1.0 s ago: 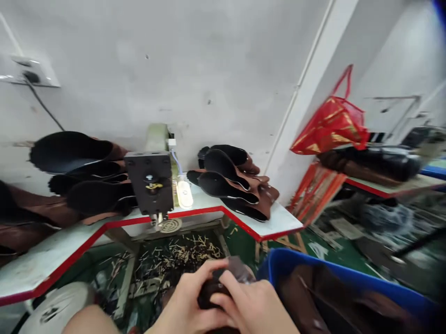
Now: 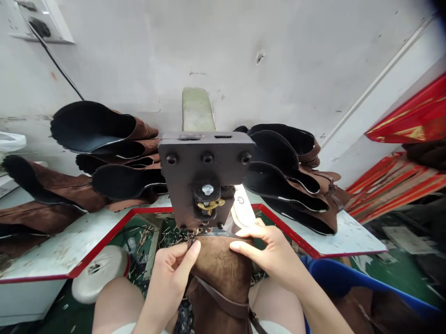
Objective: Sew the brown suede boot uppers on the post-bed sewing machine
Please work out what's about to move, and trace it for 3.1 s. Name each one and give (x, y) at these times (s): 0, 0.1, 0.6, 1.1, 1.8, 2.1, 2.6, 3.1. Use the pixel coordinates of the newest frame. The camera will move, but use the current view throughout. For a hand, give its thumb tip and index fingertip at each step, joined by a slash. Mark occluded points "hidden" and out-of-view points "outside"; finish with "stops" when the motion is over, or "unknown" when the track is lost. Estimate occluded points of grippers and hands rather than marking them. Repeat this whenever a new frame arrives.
brown suede boot upper: (220, 286) (219, 285) (193, 282) (209, 278) (175, 279) (151, 277) (146, 281) (195, 289)
left hand: (198, 243)/(196, 269) (197, 244)/(194, 270) (162, 246)/(167, 249) (193, 242)/(178, 262) (158, 239)/(143, 258) (161, 218)/(152, 230) unknown
right hand: (230, 242)/(236, 250) (227, 240)/(234, 248) (192, 241)/(192, 224) (215, 240)/(226, 237) (206, 233)/(203, 223) (206, 238)/(208, 248) (200, 238)/(205, 255) (201, 234)/(203, 240)

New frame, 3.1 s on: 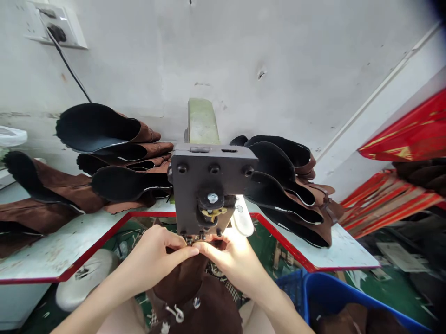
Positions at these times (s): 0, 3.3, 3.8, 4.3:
brown suede boot upper: (192, 297) (185, 313) hidden hidden
right hand: (200, 240)/(201, 246) (212, 252)/(210, 258) outside (296, 327)/(283, 329)

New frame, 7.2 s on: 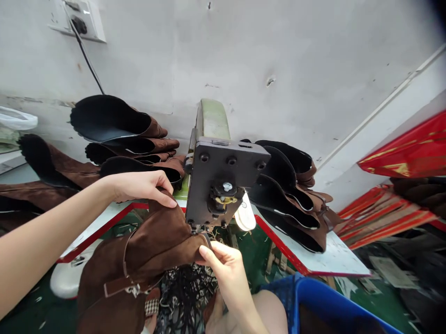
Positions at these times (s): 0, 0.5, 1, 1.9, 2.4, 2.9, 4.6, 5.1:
brown suede boot upper: (136, 264) (167, 273) (194, 278) (181, 284) (216, 300) (175, 277) hidden hidden
right hand: (198, 247)/(197, 262) (200, 238)/(208, 257) (215, 241)/(220, 246) (195, 248)/(209, 256) (196, 249)/(209, 254) (203, 237)/(208, 232) outside outside

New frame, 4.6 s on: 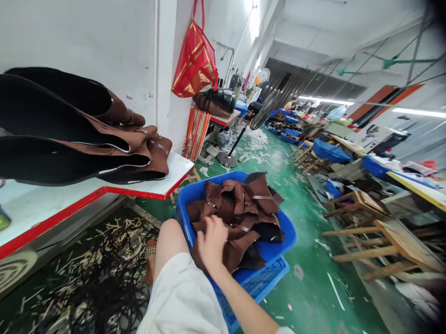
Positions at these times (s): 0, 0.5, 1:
brown suede boot upper: (209, 241) (214, 236) outside
right hand: (201, 232)/(204, 222) (221, 223)/(220, 226) unknown

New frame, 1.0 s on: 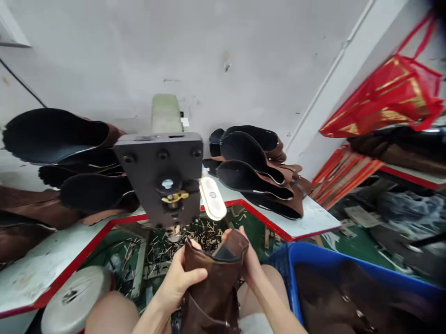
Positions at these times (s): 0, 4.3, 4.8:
brown suede boot upper: (213, 288) (177, 280) (162, 287)
left hand: (208, 273)/(207, 253) (162, 244)/(133, 268) (131, 265)/(111, 300)

